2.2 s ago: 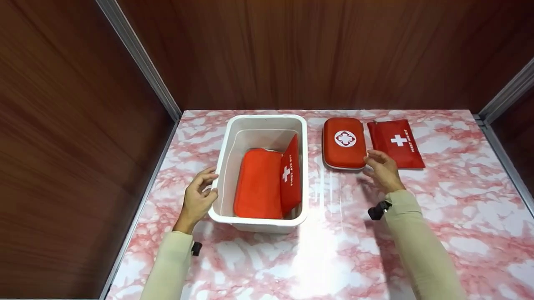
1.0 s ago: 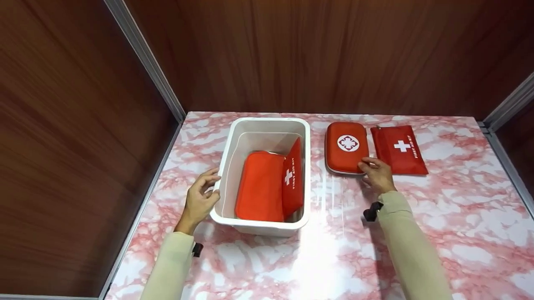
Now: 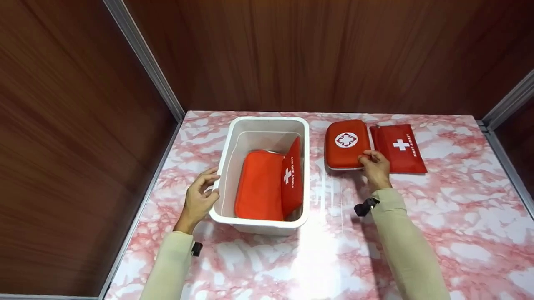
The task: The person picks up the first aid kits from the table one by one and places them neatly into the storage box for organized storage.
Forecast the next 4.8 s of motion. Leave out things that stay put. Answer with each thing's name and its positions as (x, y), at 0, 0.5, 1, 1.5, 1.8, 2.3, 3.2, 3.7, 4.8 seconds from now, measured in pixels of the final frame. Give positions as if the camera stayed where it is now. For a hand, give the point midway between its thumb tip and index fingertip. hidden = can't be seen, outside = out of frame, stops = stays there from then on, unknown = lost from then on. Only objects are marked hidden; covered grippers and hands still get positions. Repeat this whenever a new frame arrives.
red hard-shell first aid case: (347, 144) (349, 140) (351, 135) (349, 131) (348, 129) (347, 126) (331, 127) (315, 130) (286, 142)
right hand: (365, 153) (369, 150) (371, 145) (371, 142) (372, 140) (373, 138) (360, 139) (345, 142) (317, 150)

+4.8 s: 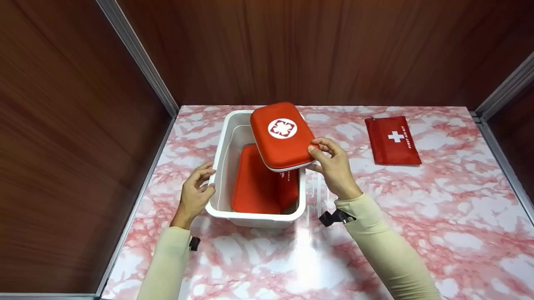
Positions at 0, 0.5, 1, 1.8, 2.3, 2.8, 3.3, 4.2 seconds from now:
red hard-shell first aid case: (282, 136) (272, 142) (266, 145) (254, 177) stops
right hand: (314, 143) (302, 145) (290, 147) (299, 145) (321, 136) (332, 132) (352, 127) (380, 130)

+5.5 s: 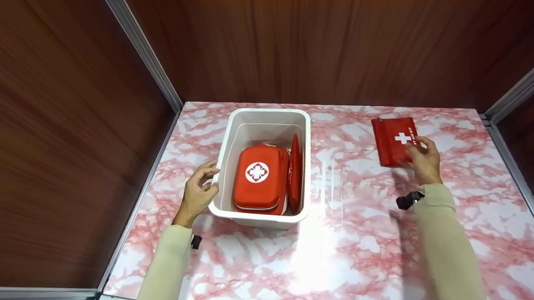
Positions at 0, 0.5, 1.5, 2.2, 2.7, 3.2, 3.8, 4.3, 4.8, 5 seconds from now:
red soft first aid pouch with white cross: (398, 142) (398, 142) (398, 142) (396, 141) (394, 139) (392, 137) (394, 131) (395, 122) (393, 115) (392, 113)
right hand: (415, 138) (426, 143) (431, 152) (416, 158) (417, 152) (422, 151) (426, 144) (429, 139) (430, 133) (429, 132)

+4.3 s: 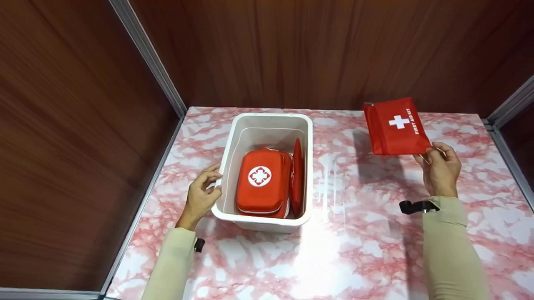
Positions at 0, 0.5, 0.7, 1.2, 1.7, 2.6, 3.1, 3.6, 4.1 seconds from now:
red soft first aid pouch with white cross: (395, 127) (394, 119) (392, 117) (383, 116) (370, 116) (341, 124) (324, 131) (311, 138) (292, 145)
right hand: (431, 143) (432, 137) (431, 136) (424, 135) (414, 134) (390, 139) (373, 144) (358, 149) (336, 154)

